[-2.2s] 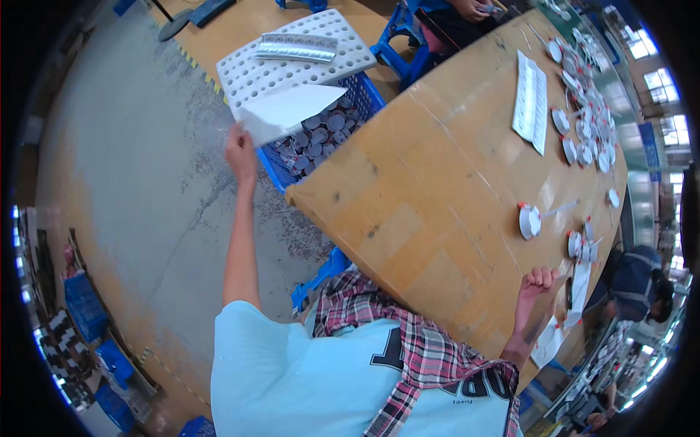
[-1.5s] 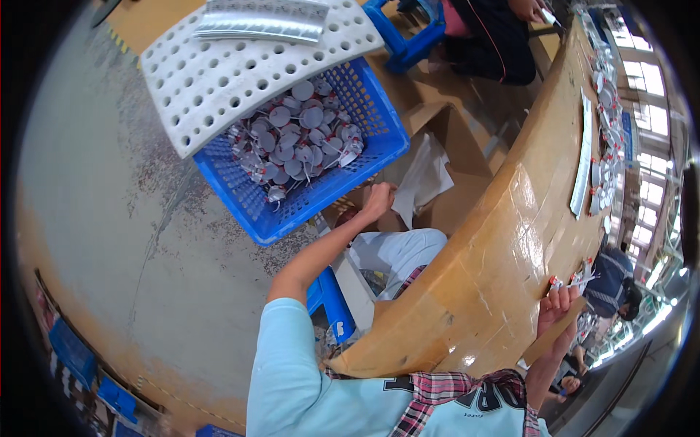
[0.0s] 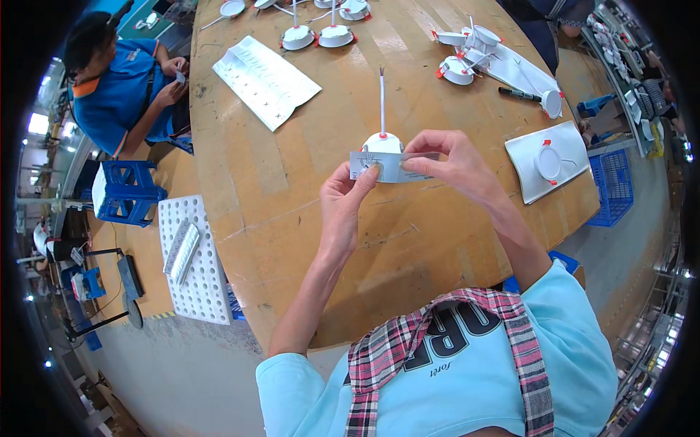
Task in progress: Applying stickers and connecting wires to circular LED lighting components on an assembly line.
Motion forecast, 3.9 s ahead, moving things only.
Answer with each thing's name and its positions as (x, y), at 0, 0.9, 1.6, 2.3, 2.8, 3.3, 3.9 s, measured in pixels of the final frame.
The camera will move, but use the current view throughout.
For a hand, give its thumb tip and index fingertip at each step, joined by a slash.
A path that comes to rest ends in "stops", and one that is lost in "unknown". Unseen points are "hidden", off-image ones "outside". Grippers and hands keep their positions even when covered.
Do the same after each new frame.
silver printed label sticker: (392, 167) (388, 104) (399, 91) (392, 109) (387, 113) stops
white round LED downlight with red clips and cable: (383, 146) (383, 146) (390, 159) stops
left hand: (372, 169)/(376, 163) (350, 100)/(357, 95) (388, 116)/(384, 119) (378, 121)/(382, 121) (362, 108)/(361, 100) (371, 109)/(371, 106) (371, 112)/(369, 109)
right hand: (405, 167)/(403, 151) (403, 103)/(400, 100) (421, 85)/(414, 86) (405, 103)/(404, 102) (399, 105)/(398, 104) (395, 108)/(393, 103) (395, 108)/(392, 101)

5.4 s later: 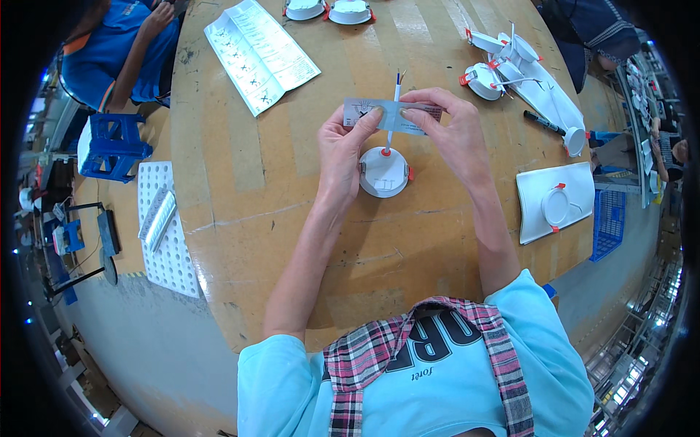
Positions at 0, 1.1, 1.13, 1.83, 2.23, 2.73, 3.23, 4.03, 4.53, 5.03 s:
silver printed label sticker: (392, 117) (389, 117) (388, 117) (391, 113) (386, 106) (408, 165) (422, 175) (424, 170) (423, 170) (407, 154)
white round LED downlight with red clips and cable: (384, 173) (385, 173) (385, 173) (385, 177) (383, 180) hidden hidden hidden hidden (375, 213)
left hand: (375, 113)/(377, 108) (378, 114)/(378, 107) (378, 114)/(378, 107) (390, 125)/(385, 116) (393, 149)/(390, 145) (371, 185)/(377, 182) (399, 197)/(399, 187) (396, 190)/(395, 186) stops
right hand: (407, 113)/(405, 101) (407, 115)/(403, 100) (406, 115)/(403, 101) (411, 118)/(405, 103) (418, 125)/(414, 100) (424, 196)/(427, 165) (424, 189)/(429, 178) (427, 183)/(428, 172) (434, 195)/(442, 166) (446, 192)/(456, 170)

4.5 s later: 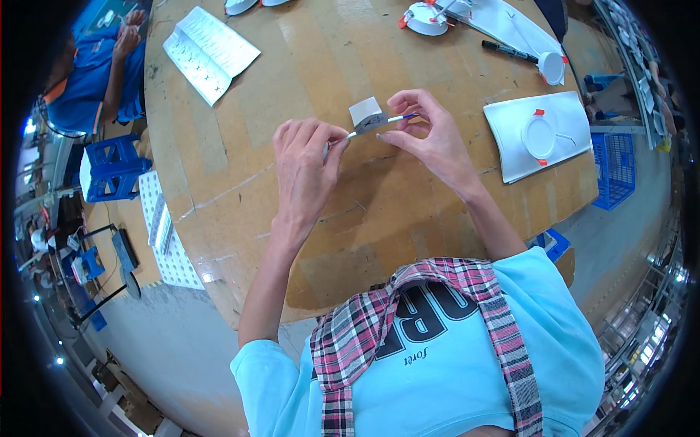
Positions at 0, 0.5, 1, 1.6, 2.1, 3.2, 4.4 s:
silver printed label sticker: (367, 116) (348, 103) (361, 104) (377, 111) (376, 114) (382, 115) (380, 123)
white round LED downlight with red clips and cable: hidden (325, 167) (354, 174) (368, 175) (374, 178) (380, 176) (380, 176)
left hand: (343, 142)/(340, 139) (341, 141)/(338, 140) (364, 143)/(361, 141) (381, 151)/(378, 147) (386, 153)/(382, 149) (393, 151)/(388, 147) (364, 121)/(361, 116)
right hand: (384, 139)/(390, 109) (393, 133)/(401, 108) (394, 128)/(389, 122) (406, 123)/(397, 112) (407, 120)/(396, 113) (412, 117)/(403, 114) (407, 123)/(403, 120)

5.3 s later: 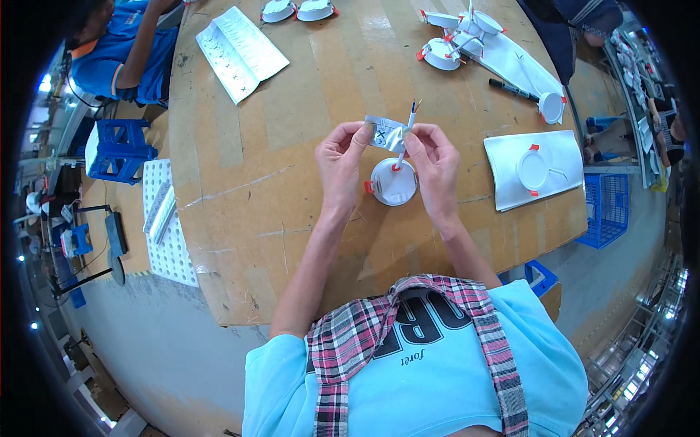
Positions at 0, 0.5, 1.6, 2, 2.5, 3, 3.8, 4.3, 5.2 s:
silver printed label sticker: (386, 133) (388, 113) (382, 111) (380, 112) (377, 121) (379, 126) (383, 127) (403, 113) (392, 120)
white round LED downlight with red clips and cable: (394, 181) (391, 171) (386, 165) (383, 164) (386, 170) (392, 177) (394, 176) (401, 169) (393, 176)
left hand: (366, 127)/(372, 127) (342, 107)/(365, 102) (380, 109)/(379, 111) (380, 105)/(379, 106) (389, 118)/(389, 119) (399, 130)/(386, 125) (404, 135)/(401, 136) (400, 126)/(407, 128) (379, 114)/(385, 116)
right hand: (408, 134)/(405, 131) (409, 108)/(404, 111) (403, 102)/(404, 110) (398, 103)/(403, 111) (394, 111)/(395, 119) (399, 111)/(399, 116) (400, 110)/(400, 117) (420, 100)/(424, 111) (404, 105)/(406, 118)

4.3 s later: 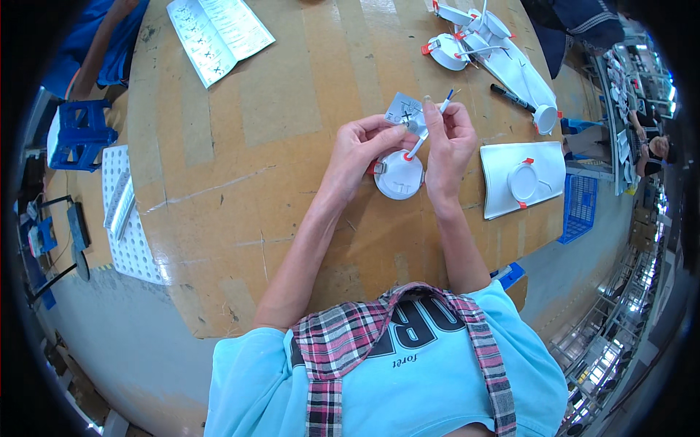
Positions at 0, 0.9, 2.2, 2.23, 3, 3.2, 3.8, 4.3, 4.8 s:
silver printed label sticker: (406, 114) (393, 119) (395, 112) (395, 112) (418, 148) (411, 158) (399, 147) (404, 141) (422, 91)
white round LED downlight with red clips and cable: (398, 175) (389, 183) (389, 163) (388, 165) (394, 143) (362, 120) (340, 112) (348, 109) (387, 143)
left hand: (403, 128)/(407, 129) (379, 112)/(385, 113) (384, 115)/(387, 109) (384, 116)/(388, 111) (404, 151)/(405, 116) (385, 136)/(395, 121) (358, 119)/(373, 106) (362, 117)/(375, 106) (392, 134)/(403, 122)
right hand: (428, 102)/(430, 114) (411, 106)/(409, 119) (415, 109)/(407, 110) (414, 109)/(406, 110) (432, 148)/(430, 137) (434, 163)/(430, 138) (428, 160)/(430, 117) (422, 150)/(421, 144) (477, 110)/(464, 92)

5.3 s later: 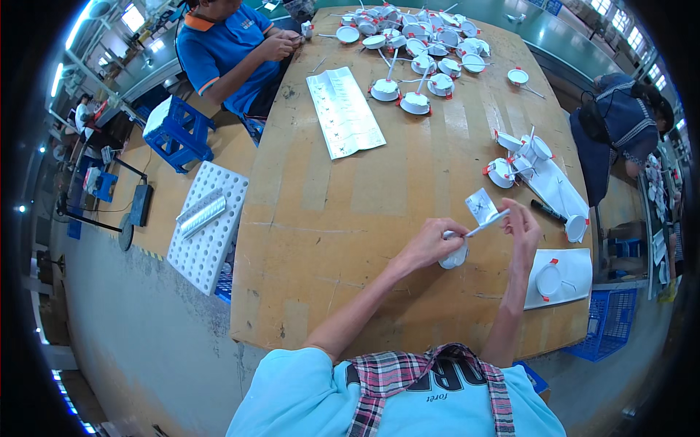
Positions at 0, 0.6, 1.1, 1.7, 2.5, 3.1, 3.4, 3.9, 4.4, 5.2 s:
white round LED downlight with red clips and cable: (453, 251) (463, 256) (468, 264) (463, 263) (458, 255) (413, 237) outside hidden hidden hidden
left hand: (461, 242)/(467, 235) (467, 241)/(471, 236) (470, 250)/(475, 245) (468, 246)/(473, 246) (464, 244)/(463, 236) (413, 208)/(420, 213) (382, 21)/(384, 30) (373, 241)/(378, 233) (339, 288)/(345, 279) (251, 352)/(249, 345)
right hand: (520, 203)/(505, 202) (499, 210)/(493, 214) (493, 210)/(487, 215) (488, 211)/(484, 213) (483, 216)/(483, 221) (491, 205)/(479, 201) (472, 207)/(462, 204) (465, 212)/(460, 209) (467, 203)/(462, 200) (438, 216)/(437, 210)

